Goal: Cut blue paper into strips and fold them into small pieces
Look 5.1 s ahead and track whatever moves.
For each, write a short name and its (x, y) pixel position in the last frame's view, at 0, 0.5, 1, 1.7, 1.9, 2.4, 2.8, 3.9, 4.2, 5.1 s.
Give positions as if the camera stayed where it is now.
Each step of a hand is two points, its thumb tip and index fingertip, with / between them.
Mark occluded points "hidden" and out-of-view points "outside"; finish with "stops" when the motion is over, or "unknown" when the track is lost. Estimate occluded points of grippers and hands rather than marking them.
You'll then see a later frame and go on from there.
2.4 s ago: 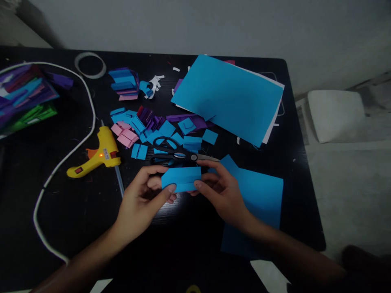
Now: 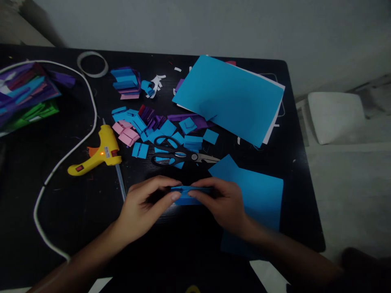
folded blue paper strip: (186, 195) (186, 195) (187, 182) (186, 180) (185, 178) (185, 179) (186, 180) (186, 182) (186, 184) (183, 202)
left hand: (177, 192)/(180, 186) (174, 190)/(177, 189) (167, 192)/(175, 182) (173, 195)/(175, 183) (174, 195)/(176, 184) (168, 190)/(173, 186) (169, 190)/(165, 185) (181, 195)/(181, 182) (180, 199)/(183, 191) (180, 197)/(180, 204)
right hand: (189, 192)/(189, 185) (190, 192)/(190, 184) (194, 191)/(201, 173) (190, 199)/(189, 184) (190, 197)/(190, 182) (189, 196)/(191, 184) (193, 191)/(198, 189) (190, 187)/(198, 166) (191, 189)/(193, 183) (187, 192)/(193, 201)

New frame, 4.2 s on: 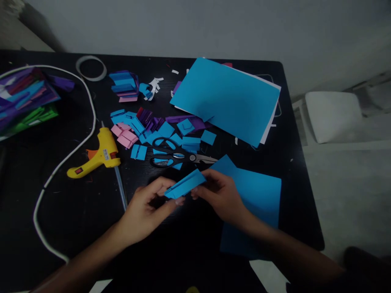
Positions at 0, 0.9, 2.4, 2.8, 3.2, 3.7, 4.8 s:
folded blue paper strip: (185, 185) (182, 203) (183, 196) stops
left hand: (179, 200)/(182, 192) (179, 198)/(179, 205) (173, 196)/(180, 197) (171, 196)/(182, 199) (179, 196)/(182, 194) stops
right hand: (189, 190)/(192, 184) (186, 193)/(193, 201) (188, 196)/(187, 196) (186, 199)/(188, 195) (186, 201)/(194, 192) (185, 195)/(186, 195) (184, 196)/(188, 197)

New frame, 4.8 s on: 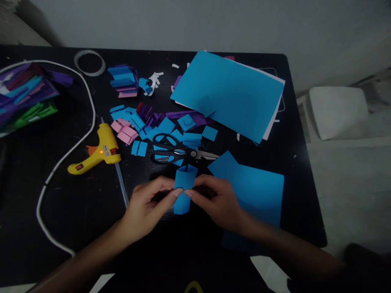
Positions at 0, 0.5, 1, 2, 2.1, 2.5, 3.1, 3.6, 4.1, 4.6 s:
folded blue paper strip: (183, 190) (185, 190) (183, 194) (184, 187) (184, 184) (181, 178) (173, 186) (185, 200) (184, 196) (184, 200)
left hand: (178, 191)/(182, 191) (180, 194)/(184, 190) (175, 193)/(180, 192) (175, 198)/(177, 196) (174, 196)/(175, 194) (175, 193)/(173, 195) (182, 192)/(169, 160) (182, 195)/(182, 195) (177, 190)/(181, 190) (177, 192)/(181, 191)
right hand: (185, 193)/(189, 193) (185, 191)/(191, 192) (186, 193)/(185, 190) (189, 200)/(185, 195) (188, 200)/(186, 194) (185, 198)/(192, 193) (194, 189)/(187, 184) (188, 191)/(189, 177) (188, 191)/(186, 185) (187, 192)/(185, 189)

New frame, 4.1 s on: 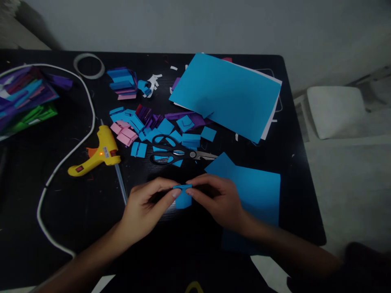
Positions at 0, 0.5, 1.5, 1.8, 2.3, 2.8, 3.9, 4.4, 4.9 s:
folded blue paper strip: (183, 196) (184, 200) (184, 206) (184, 209) (184, 206) (183, 205) (187, 228) (188, 230) (185, 224)
left hand: (177, 191)/(181, 190) (177, 192)/(181, 192) (179, 194)/(180, 195) (180, 196)/(181, 197) (178, 193)/(180, 196) (176, 194)/(178, 196) (181, 207)/(172, 222) (183, 209)/(176, 221) (179, 204)/(173, 217)
right hand: (187, 192)/(186, 185) (187, 192)/(184, 190) (188, 191)/(186, 195) (187, 193)/(186, 197) (188, 193)/(187, 195) (188, 192)/(187, 195) (185, 213)/(207, 221) (182, 218)/(203, 222) (182, 213)/(201, 219)

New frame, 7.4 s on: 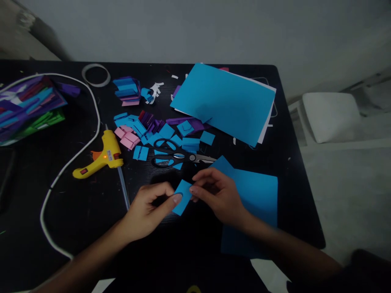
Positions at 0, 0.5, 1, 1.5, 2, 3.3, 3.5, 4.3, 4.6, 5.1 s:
folded blue paper strip: (183, 198) (181, 198) (181, 199) (181, 197) (180, 207) (184, 182) (184, 187) stops
left hand: (179, 196)/(172, 209) (177, 196)/(170, 210) (175, 195)/(171, 210) (175, 195)/(169, 208) (171, 205)/(166, 218) (177, 194)/(172, 183) (173, 194)/(177, 187) (178, 201)/(181, 197) (179, 197)/(178, 193) (176, 197)/(179, 193)
right hand: (188, 190)/(193, 180) (188, 191)/(193, 186) (189, 191)/(193, 187) (190, 190)/(194, 186) (189, 200)/(195, 195) (187, 195)/(191, 188) (187, 196)/(188, 192) (186, 202)/(188, 193) (186, 199)/(185, 189) (186, 198)/(187, 194)

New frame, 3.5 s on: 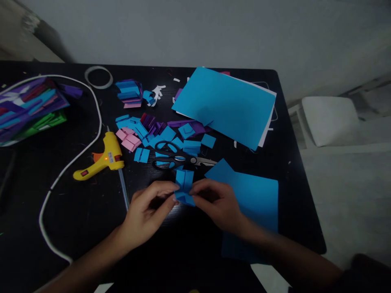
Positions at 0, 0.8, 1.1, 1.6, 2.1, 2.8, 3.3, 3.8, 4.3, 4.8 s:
folded blue paper strip: (185, 190) (183, 194) (183, 191) (184, 192) (184, 194) (185, 195) (185, 198) (185, 199) (185, 193) (184, 191)
left hand: (174, 197)/(178, 189) (179, 203)/(182, 200) (179, 200)/(179, 195) (177, 200)/(179, 196) (175, 200)/(177, 198) (175, 201)/(177, 199) (177, 201)/(182, 198) (178, 201)/(181, 200) (177, 200)/(175, 188) (178, 199)/(179, 196)
right hand: (188, 198)/(189, 194) (187, 204)/(188, 196) (187, 202)/(186, 192) (186, 200)/(187, 197) (186, 200)/(192, 194) (184, 200)/(188, 199) (185, 200)/(189, 200) (186, 202)/(190, 202) (186, 201)/(195, 186) (186, 198)/(187, 195)

